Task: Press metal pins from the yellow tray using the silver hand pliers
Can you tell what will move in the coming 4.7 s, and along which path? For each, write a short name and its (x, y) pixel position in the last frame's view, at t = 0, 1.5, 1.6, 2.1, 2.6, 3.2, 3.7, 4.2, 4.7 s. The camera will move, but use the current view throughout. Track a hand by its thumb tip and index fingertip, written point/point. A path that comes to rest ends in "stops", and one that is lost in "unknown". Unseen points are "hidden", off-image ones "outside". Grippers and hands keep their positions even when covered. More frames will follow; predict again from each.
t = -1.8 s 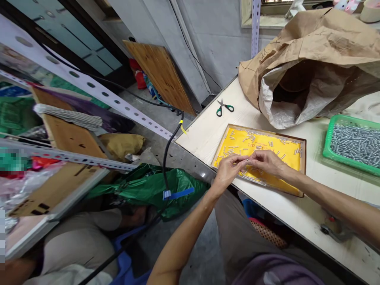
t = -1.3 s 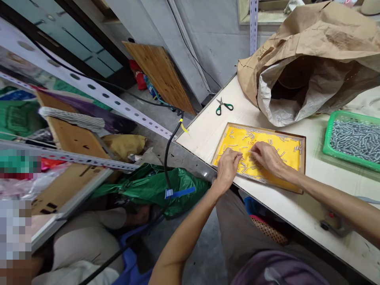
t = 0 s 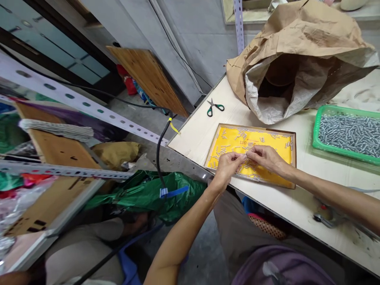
small metal pin: (245, 155) (254, 147) (254, 148) hidden hidden hidden hidden hidden hidden
left hand: (248, 153)/(245, 159) (262, 148)/(253, 156) (263, 150)/(254, 157) (236, 148)/(238, 147) (221, 163)/(223, 165) (224, 158)/(225, 160) (209, 150)/(211, 144) (215, 155)/(219, 150) (241, 146)/(240, 149)
right hand: (247, 152)/(250, 159) (257, 146)/(257, 152) (257, 147)/(257, 153) (259, 156)/(254, 158) (252, 155)/(252, 159) (225, 157)/(228, 161) (222, 169)/(216, 169) (243, 154)/(243, 156) (239, 146)/(235, 147)

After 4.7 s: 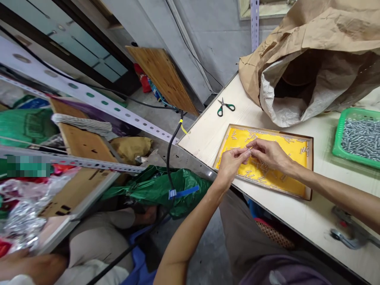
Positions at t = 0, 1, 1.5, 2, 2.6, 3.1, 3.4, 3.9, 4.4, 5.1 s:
yellow tray: (266, 159) (266, 159) (266, 159) (266, 159) (266, 159) (266, 159) (265, 161) (263, 160) (264, 158) (258, 157)
small metal pin: hidden hidden hidden hidden hidden hidden (233, 155) (232, 156) (233, 152) (343, 223)
left hand: (253, 150)/(251, 153) (243, 175)/(240, 170) (236, 164)/(229, 166) (239, 166)/(241, 165) (231, 158)/(233, 159) (232, 156)/(232, 156) (232, 154)/(232, 155) (230, 155)/(229, 156) (231, 153)/(230, 154) (354, 230)/(337, 222)
right hand: (251, 150)/(246, 151) (260, 169)/(256, 165) (270, 182)/(268, 178) (271, 157)/(269, 159) (252, 150)/(248, 147) (243, 151)/(240, 151) (310, 141)/(303, 130) (306, 139)/(301, 138) (311, 139)/(301, 140) outside

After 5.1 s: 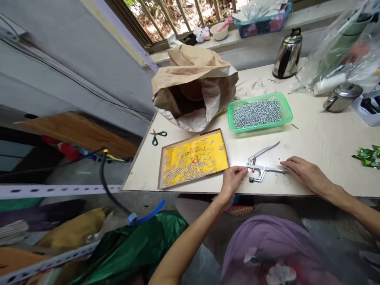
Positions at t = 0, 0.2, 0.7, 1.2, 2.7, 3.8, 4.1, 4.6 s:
small metal pin: (247, 169) (252, 170) (253, 173) (252, 175) hidden hidden hidden hidden
left hand: (250, 169)/(247, 171) (254, 169)/(251, 173) (255, 172)/(250, 177) (256, 175)/(251, 181) (273, 172)/(272, 160) (289, 184)/(283, 167) (261, 190)/(265, 183) (220, 148)/(221, 152)
right hand: (285, 166)/(279, 165) (287, 167)/(279, 168) (286, 165)/(278, 165) (273, 168)/(268, 144) (275, 170)/(274, 159) (261, 149)/(257, 150) (246, 171)/(251, 173) (256, 125)/(252, 121)

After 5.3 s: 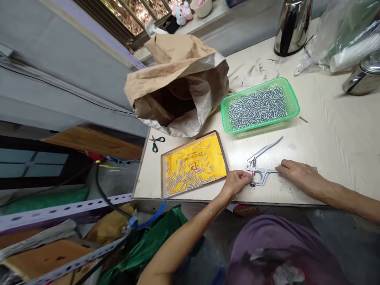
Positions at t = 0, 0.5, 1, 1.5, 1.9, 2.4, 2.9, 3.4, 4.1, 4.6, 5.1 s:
small metal pin: hidden hidden hidden hidden hidden hidden hidden hidden (239, 164) (256, 179) (255, 179)
left hand: (254, 177)/(250, 180) (253, 179)/(251, 181) (253, 180)/(253, 182) (254, 179)/(252, 184) (276, 177)/(276, 159) (279, 165)/(276, 165) (296, 191)/(291, 172) (244, 184)/(248, 180) (235, 162)/(236, 163) (255, 179)/(253, 183) (254, 179)/(250, 185)
right hand: (285, 171)/(281, 176) (288, 171)/(282, 178) (276, 174)/(270, 147) (277, 170)/(269, 152) (280, 170)/(270, 153) (282, 161)/(283, 167) (281, 147)/(281, 147) unknown

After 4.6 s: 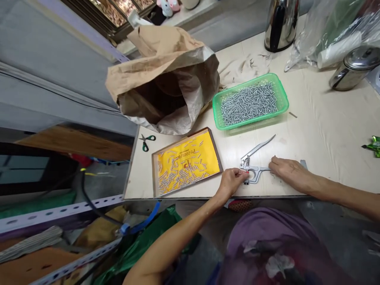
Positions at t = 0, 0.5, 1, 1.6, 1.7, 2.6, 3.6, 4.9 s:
left hand: (248, 174)/(246, 178) (246, 174)/(243, 180) (251, 176)/(246, 182) (252, 172)/(249, 170) (263, 171)/(261, 160) (276, 178)/(279, 166) (202, 164)/(205, 168) (252, 174)/(245, 180)
right hand: (278, 168)/(275, 176) (278, 168)/(273, 175) (270, 172)/(265, 156) (272, 168)/(272, 157) (272, 168)/(272, 158) (271, 149)/(272, 147) (242, 134)/(234, 129) (279, 170)/(274, 177)

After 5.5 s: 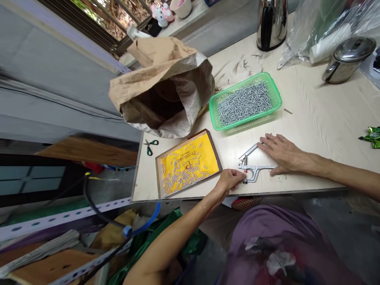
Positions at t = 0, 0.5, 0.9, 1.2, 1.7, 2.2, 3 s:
left hand: (249, 174)/(244, 178) (247, 174)/(243, 180) (264, 167)/(262, 150) (265, 166)/(263, 152) (265, 159)/(262, 148) (282, 190)/(285, 178) (203, 168)/(206, 173)
right hand: (267, 171)/(256, 144) (266, 164)/(261, 152) (267, 166)/(261, 152) (272, 163)/(269, 154) (268, 156)/(264, 147) (248, 159)/(248, 161) (249, 94)/(247, 93)

